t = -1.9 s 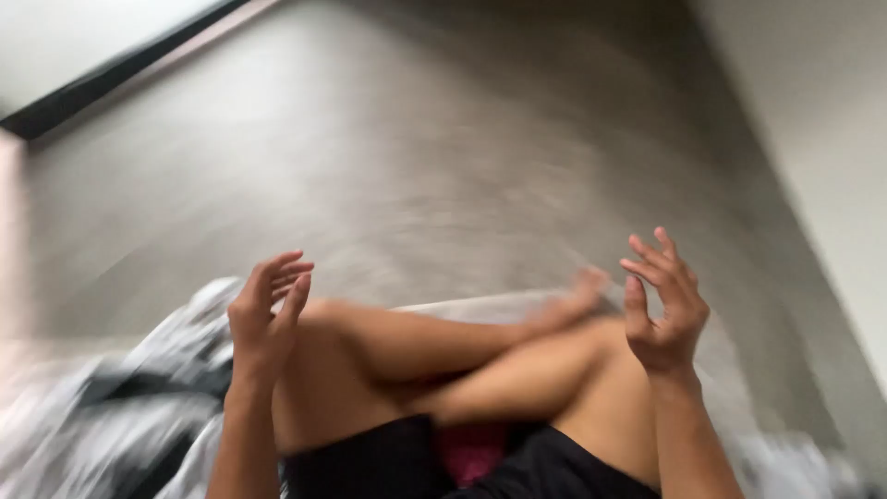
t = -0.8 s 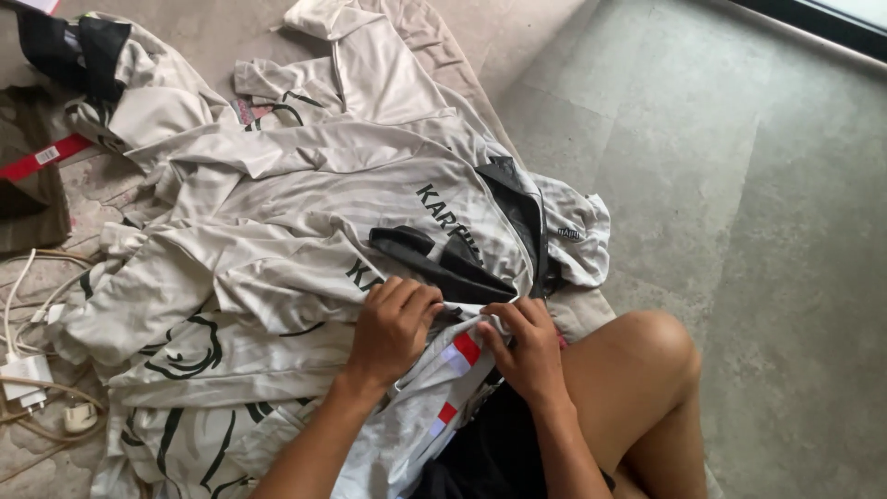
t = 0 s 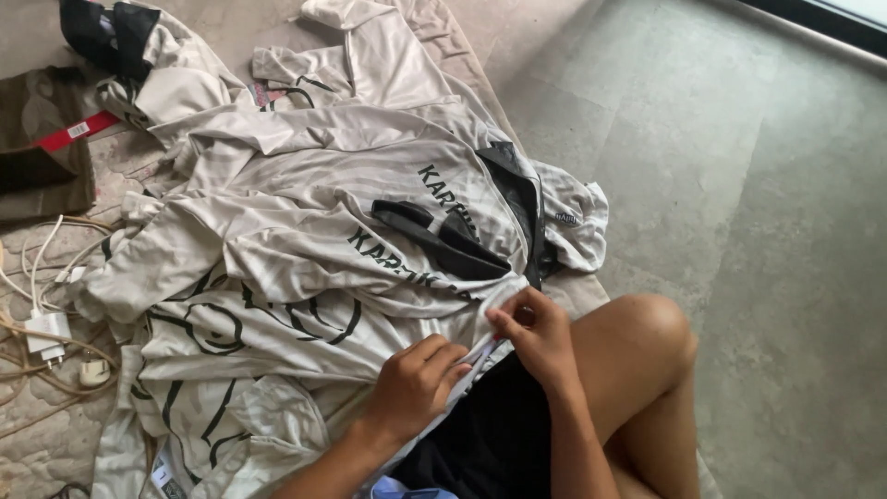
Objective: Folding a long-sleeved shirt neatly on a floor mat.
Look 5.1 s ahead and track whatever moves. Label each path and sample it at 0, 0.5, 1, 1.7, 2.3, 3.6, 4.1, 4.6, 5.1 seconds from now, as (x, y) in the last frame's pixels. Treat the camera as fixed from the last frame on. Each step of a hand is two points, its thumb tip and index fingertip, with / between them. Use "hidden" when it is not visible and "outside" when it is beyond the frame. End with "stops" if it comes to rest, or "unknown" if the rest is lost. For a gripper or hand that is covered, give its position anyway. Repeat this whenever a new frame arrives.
white long-sleeved shirt with black print: (305, 305) (305, 297) (309, 275) (351, 254) (363, 251) (370, 281) (462, 199) (787, 301) outside
left hand: (463, 369)/(465, 352) (467, 333)/(460, 314) (368, 317)/(375, 308) (367, 315)/(334, 259) (363, 296)/(348, 277) (289, 378)/(290, 365) (429, 285)/(439, 256) (669, 267)/(701, 268) (693, 388)/(710, 397)
right hand: (490, 317)/(503, 320) (538, 290)/(542, 260) (476, 334)/(511, 244) (571, 265)/(589, 227) (567, 253)/(591, 181) (561, 236)/(559, 183) (752, 227)/(746, 160) outside outside

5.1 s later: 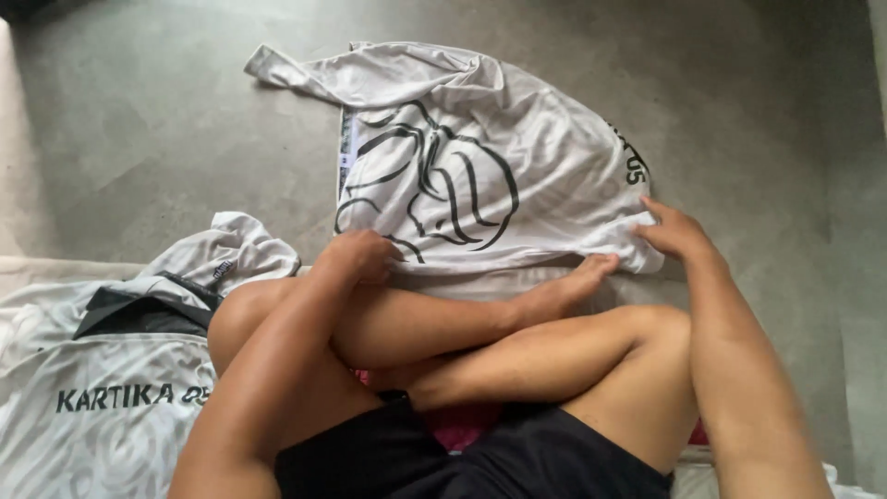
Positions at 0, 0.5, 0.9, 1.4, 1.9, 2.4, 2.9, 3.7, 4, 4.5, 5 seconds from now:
white long-sleeved shirt with black print: (478, 166) (478, 150) (483, 158) (500, 154) (491, 149) (498, 138) (514, 126) (504, 138) (503, 139) (491, 148) (498, 152)
left hand: (382, 272)/(398, 259) (400, 237)/(405, 201) (407, 245)/(413, 194) (386, 215)/(378, 196) (394, 226)/(393, 216) (394, 210)/(394, 205) (382, 198)/(384, 194) (373, 227)/(374, 220) (363, 245)/(367, 237) (392, 247)/(382, 200) (404, 239)/(384, 179)
right hand: (636, 231)/(645, 206) (592, 207)/(593, 171) (578, 205)/(593, 183) (575, 210)/(579, 177) (556, 265)/(551, 198) (606, 206)/(594, 166) (698, 190)/(711, 163) (751, 195)/(744, 168) (781, 207)/(777, 186) (719, 207)/(720, 188) (641, 206)/(643, 183)

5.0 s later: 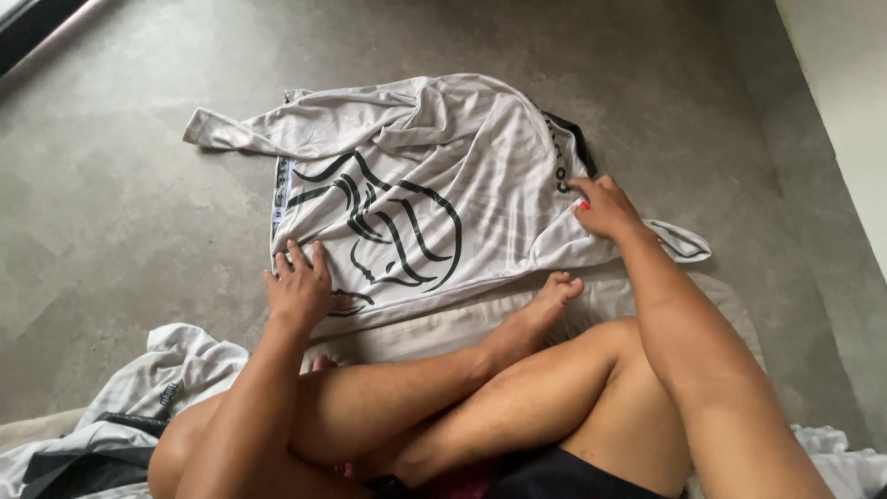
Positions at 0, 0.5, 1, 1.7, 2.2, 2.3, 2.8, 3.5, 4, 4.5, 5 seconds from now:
white long-sleeved shirt with black print: (423, 190) (431, 190) (437, 182) (425, 179) (439, 182) (439, 181) (425, 194) (418, 180) (423, 184) (429, 178) (431, 172)
left hand: (347, 301)/(311, 243) (342, 301)/(321, 235) (358, 292)/(339, 256) (371, 303)/(348, 255) (346, 297)/(346, 286) (353, 305)/(344, 286) (355, 285)/(331, 241) (340, 277)/(300, 243) (354, 292)/(317, 269) (349, 306)/(341, 273) (331, 282)/(330, 272)
right hand: (576, 212)/(572, 188) (593, 180)/(611, 149) (539, 222)/(546, 207) (552, 203)/(559, 160) (601, 253)/(620, 181) (610, 271)/(613, 204) (573, 218)/(569, 191) (549, 204)/(568, 160) (526, 222)/(555, 185) (489, 272)/(494, 249) (527, 244)/(526, 223)

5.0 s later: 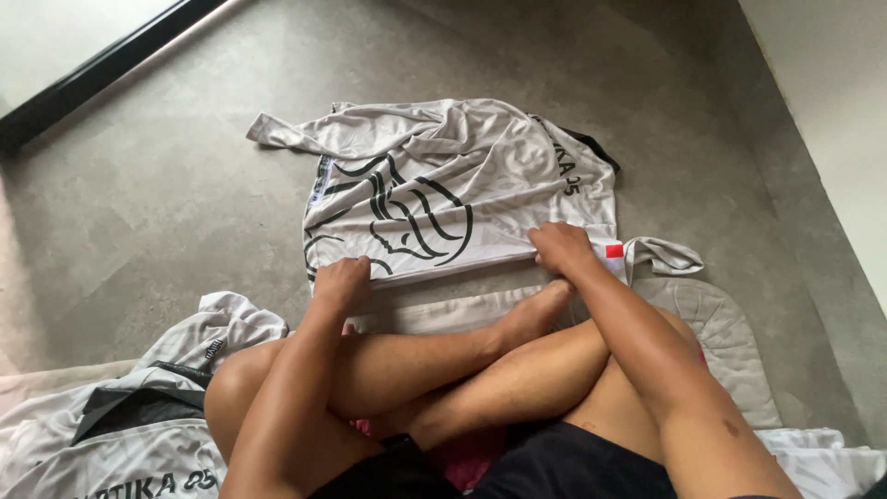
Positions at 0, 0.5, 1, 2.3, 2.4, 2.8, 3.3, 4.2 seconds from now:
left hand: (359, 283)/(357, 274) (339, 269)/(340, 266) (323, 269)/(324, 260) (330, 244)/(331, 242) (325, 243)/(324, 241) (316, 279)/(309, 275) (300, 256)/(300, 255) (309, 277)/(291, 260)
right hand: (539, 260)/(538, 241) (562, 230)/(556, 227) (618, 221)/(621, 208) (711, 182)/(665, 177) (695, 176)/(682, 183) (597, 231)/(623, 201) (617, 208)/(628, 189) (602, 251)/(617, 221)

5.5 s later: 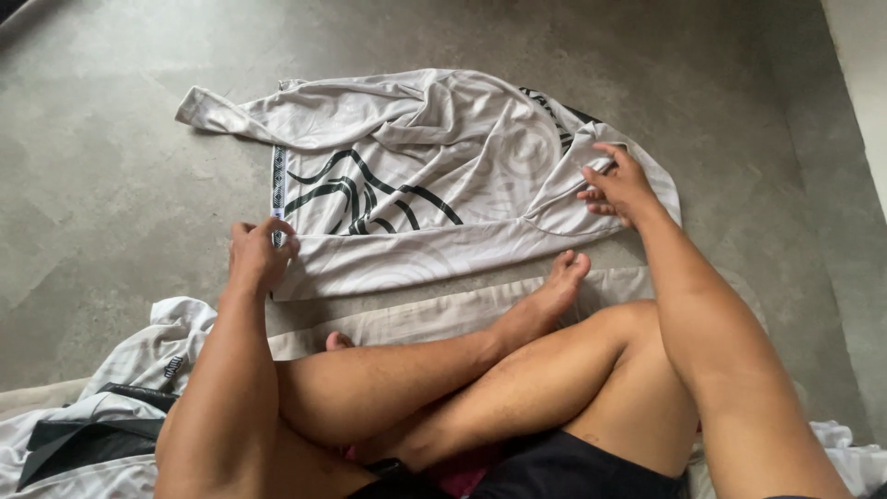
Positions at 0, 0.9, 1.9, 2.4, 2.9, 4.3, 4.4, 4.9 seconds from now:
white long-sleeved shirt with black print: (437, 177) (441, 172) (444, 178) (434, 179) (436, 178) (454, 174) (456, 177) (453, 184)
left hand: (294, 244)/(292, 234) (292, 257)/(264, 247) (280, 247)/(272, 217) (292, 248)/(289, 241) (289, 241)/(282, 235) (347, 270)/(334, 255) (344, 273)/(330, 256) (341, 248)/(328, 212)
right hand: (585, 169)/(600, 143) (625, 193)/(624, 181) (610, 191)/(609, 167) (582, 174)/(608, 139) (569, 168)/(562, 149) (626, 221)/(634, 208) (629, 220)/(637, 211) (633, 219)/(637, 213)

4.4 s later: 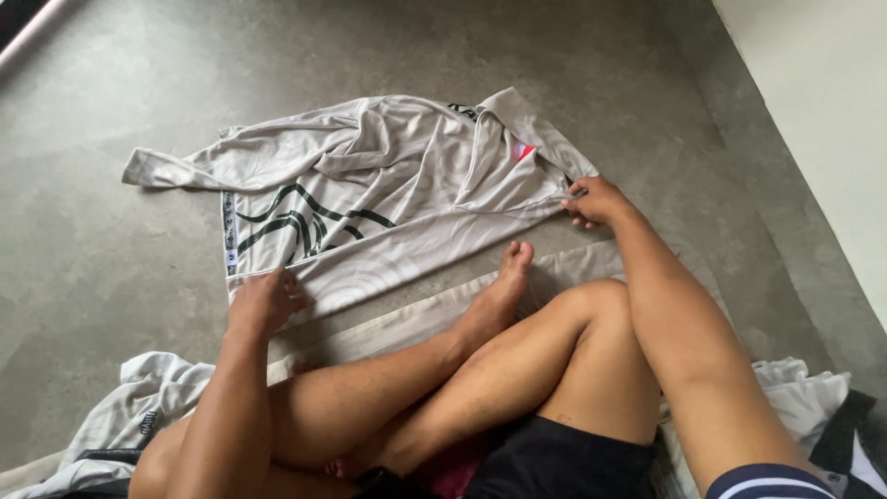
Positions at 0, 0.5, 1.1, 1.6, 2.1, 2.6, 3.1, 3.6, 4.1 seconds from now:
left hand: (305, 306)/(289, 293) (296, 282)/(278, 250) (299, 284)/(260, 253) (285, 277)/(275, 265) (280, 278)/(272, 274) (261, 280)/(252, 277) (242, 281)/(216, 277) (316, 291)/(299, 292) (280, 277)/(244, 291)
right hand: (565, 205)/(573, 196) (569, 204)/(573, 198) (573, 202)/(578, 197) (557, 194)/(565, 189) (560, 186)/(564, 182) (558, 191)/(563, 183) (567, 181)/(576, 172) (567, 192)/(568, 190) (571, 192)/(569, 189)

